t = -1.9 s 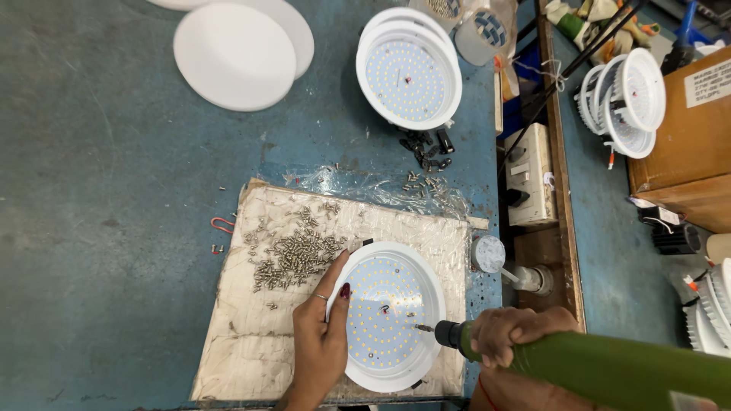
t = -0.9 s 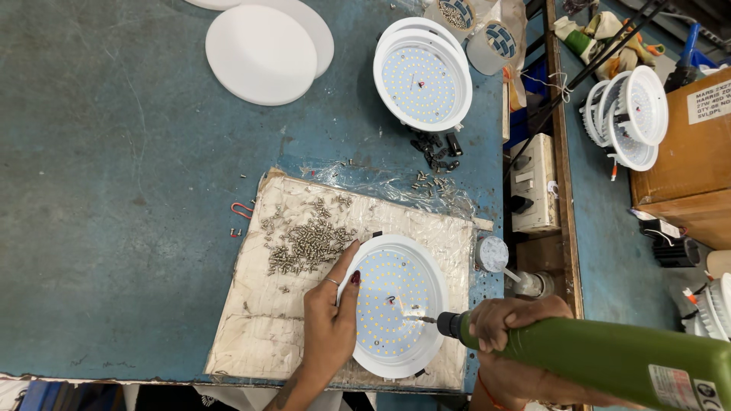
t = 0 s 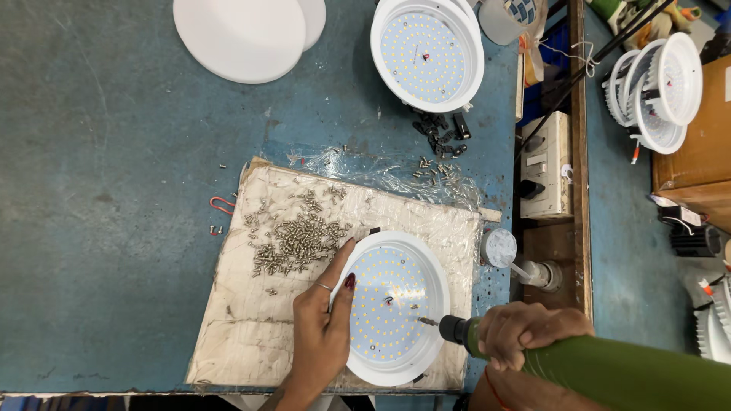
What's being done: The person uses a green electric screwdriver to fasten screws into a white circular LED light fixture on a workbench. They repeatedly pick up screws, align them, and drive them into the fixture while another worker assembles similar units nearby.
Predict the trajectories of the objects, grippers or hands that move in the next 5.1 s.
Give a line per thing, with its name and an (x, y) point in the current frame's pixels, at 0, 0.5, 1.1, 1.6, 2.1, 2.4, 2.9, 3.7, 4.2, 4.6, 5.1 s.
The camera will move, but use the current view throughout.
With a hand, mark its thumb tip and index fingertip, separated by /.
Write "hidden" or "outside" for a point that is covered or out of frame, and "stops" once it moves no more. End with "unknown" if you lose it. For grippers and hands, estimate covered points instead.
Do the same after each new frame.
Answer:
green electric screwdriver: (600, 368) (587, 313) (599, 332) (607, 346) (607, 344) (602, 354) (592, 342) (558, 234) (557, 255) (541, 247) (545, 242)
white round LED fixture: (391, 308) (385, 289) (386, 297) (390, 300) (391, 299) (392, 309) (387, 287) (388, 280) (391, 286) (391, 280) (392, 271)
left hand: (349, 287)/(351, 243) (345, 257)/(347, 222) (346, 270)/(348, 230) (348, 279)/(348, 237) (350, 277)/(350, 235) (349, 291)/(349, 246) (349, 260)/(350, 222) (345, 247)/(347, 213) (352, 260)/(353, 223) (354, 254)/(355, 216) (346, 238)/(350, 208)
right hand: (600, 363)/(536, 340) (625, 359)/(513, 306) (627, 380)/(512, 314) (589, 372)/(512, 314) (645, 378)/(528, 319) (602, 346)/(536, 334) (616, 392)/(518, 310) (605, 280)/(506, 217) (589, 308)/(494, 233) (586, 289)/(489, 224) (602, 294)/(482, 229)

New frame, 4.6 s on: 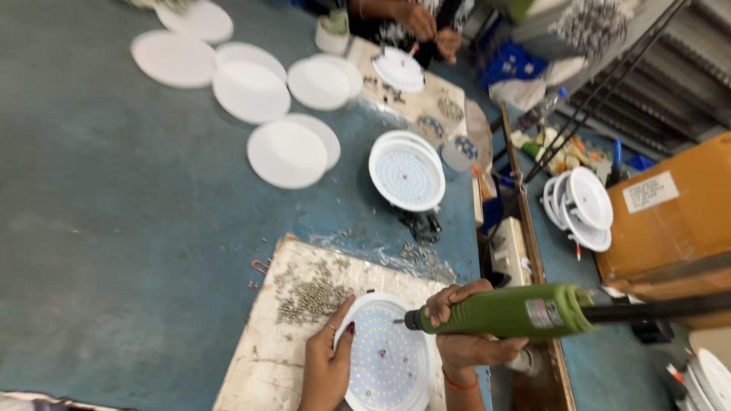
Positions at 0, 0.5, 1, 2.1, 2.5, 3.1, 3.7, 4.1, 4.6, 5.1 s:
green electric screwdriver: (497, 313) (501, 322) (472, 319) (443, 325) (510, 390) (508, 399) outside (508, 382) outside (603, 374)
white round LED fixture: (383, 355) (384, 348) (381, 349) (382, 355) (384, 352) (386, 352) (389, 357) (387, 349) (400, 337) (401, 259)
left hand: (351, 330)/(353, 295) (345, 314)/(349, 289) (343, 315)/(349, 288) (342, 322)/(341, 281) (345, 315)/(349, 285) (346, 318)/(352, 292) (345, 329)/(353, 297) (347, 320)/(352, 295) (387, 314)/(388, 284) (376, 238)/(384, 209)
right hand: (532, 342)/(459, 297) (536, 338)/(449, 295) (511, 335)/(430, 293) (487, 347)/(414, 302) outside/(465, 360) outside/(465, 379) outside/(457, 392) (573, 410)/(470, 363) outside/(564, 387) (609, 397)/(529, 349)

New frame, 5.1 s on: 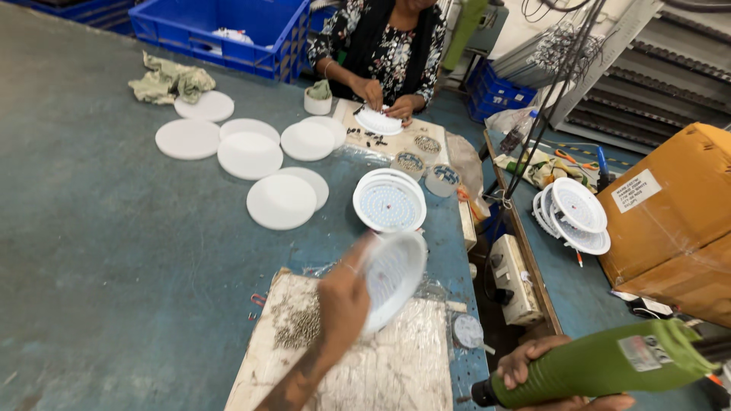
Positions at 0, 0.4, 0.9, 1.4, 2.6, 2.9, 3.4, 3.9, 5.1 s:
green electric screwdriver: (588, 366) (578, 323) (564, 262) stops
white round LED fixture: (388, 281) (385, 196) (387, 204) (396, 202) stops
white round LED fixture: outside outside outside outside outside outside (713, 393) (656, 398) (508, 364)
left hand: (365, 265)/(367, 237) (369, 180)/(336, 166) (391, 209)/(354, 177) (447, 356)/(441, 310) (529, 361)/(536, 345) (510, 367)/(516, 351) (495, 398)/(502, 382) outside/(499, 395) (399, 393)/(396, 381)
right hand: (630, 402)/(537, 360) (550, 336)/(529, 313) (497, 347)/(502, 333) (514, 277)/(531, 261) outside outside (684, 393)/(700, 381) (606, 399)/(626, 393) outside

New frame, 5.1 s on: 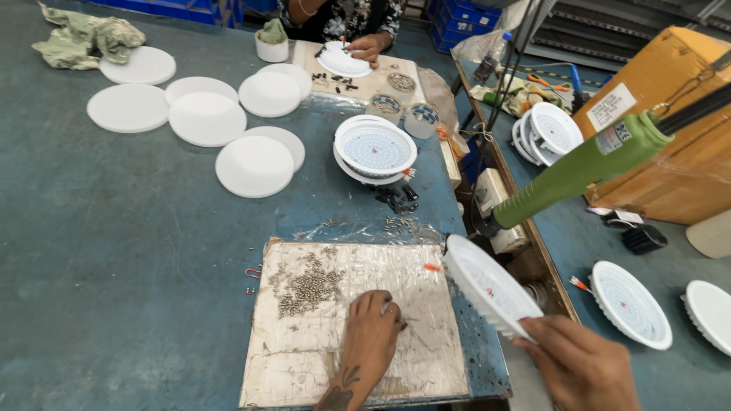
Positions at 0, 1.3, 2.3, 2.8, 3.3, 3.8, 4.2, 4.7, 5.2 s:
white round LED fixture: (493, 288) (389, 327) stops
left hand: (398, 329)/(394, 319) (342, 308)/(347, 290) (341, 313)/(345, 291) stops
right hand: (527, 347)/(530, 325) (384, 374)/(363, 326) (367, 363)/(372, 309) (380, 372)/(363, 318) (374, 369)/(367, 313) (369, 365)/(370, 310) (367, 363)/(371, 308) stops

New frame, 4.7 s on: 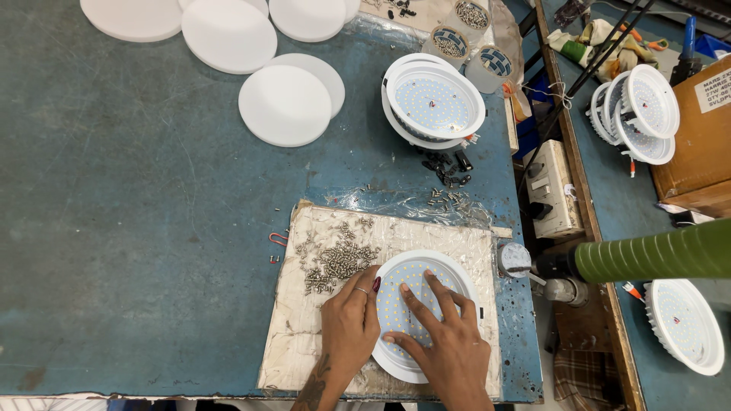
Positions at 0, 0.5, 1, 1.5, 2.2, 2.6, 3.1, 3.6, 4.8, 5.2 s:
green electric screwdriver: (662, 255) (662, 255) (662, 255) (662, 255) (662, 255) (662, 255) (662, 255) (662, 255) outside outside
white round LED fixture: (424, 315) (423, 315) (417, 318) (411, 323) (412, 324) (413, 324) (415, 324) (413, 324) (420, 310) (420, 310)
left hand: (371, 289)/(376, 266) (369, 288)/(376, 266) (379, 285)/(378, 266) (388, 302)/(377, 281) (382, 301)/(379, 276) (386, 298)/(382, 277) (389, 299)/(384, 278) (389, 298)/(382, 276) (329, 255)/(328, 251) (313, 239)/(316, 230)
right hand: (387, 340)/(401, 283) (386, 338)/(402, 283) (463, 313)/(474, 287) (437, 331)/(454, 298) (432, 335)/(443, 307) (434, 335)/(444, 307) (435, 334)/(446, 307) (436, 332)/(443, 305) outside/(702, 204) (716, 282)/(617, 223)

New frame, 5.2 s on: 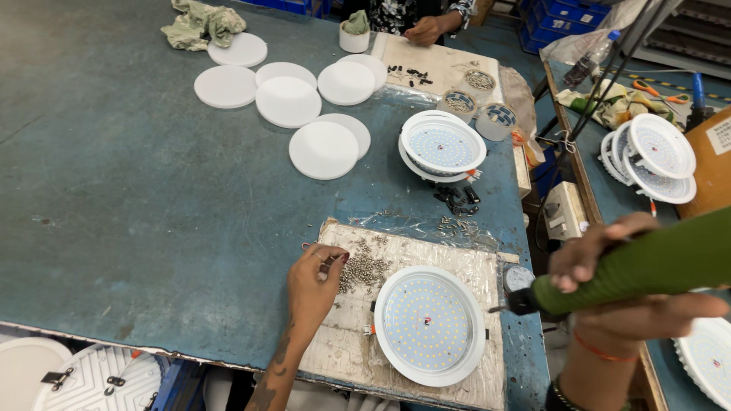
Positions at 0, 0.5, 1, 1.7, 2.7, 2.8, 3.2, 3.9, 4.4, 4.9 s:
green electric screwdriver: (640, 265) (610, 272) (573, 276) (573, 277) (522, 268) (525, 266) (523, 266) (486, 244) (473, 242) (569, 266)
small silver screw: (342, 256) (390, 299) (401, 309) (405, 308) (413, 292) (414, 291) (418, 289) hidden hidden hidden
left hand: (340, 261)/(343, 253) (381, 303)/(387, 299) (391, 311)/(395, 308) (394, 314)/(400, 310) (445, 379)/(417, 325) (446, 378)/(418, 325) (443, 374)/(419, 323) (438, 375)/(420, 325) (439, 371)/(418, 323) (354, 303)/(352, 282)
right hand: (697, 291)/(609, 245) (709, 324)/(555, 283) (692, 334)/(533, 277) (674, 333)/(527, 277) (564, 327)/(488, 273) (566, 325)/(491, 270) (563, 321)/(493, 268) (511, 293)/(462, 256) (497, 285)/(451, 254) (668, 324)/(551, 281)

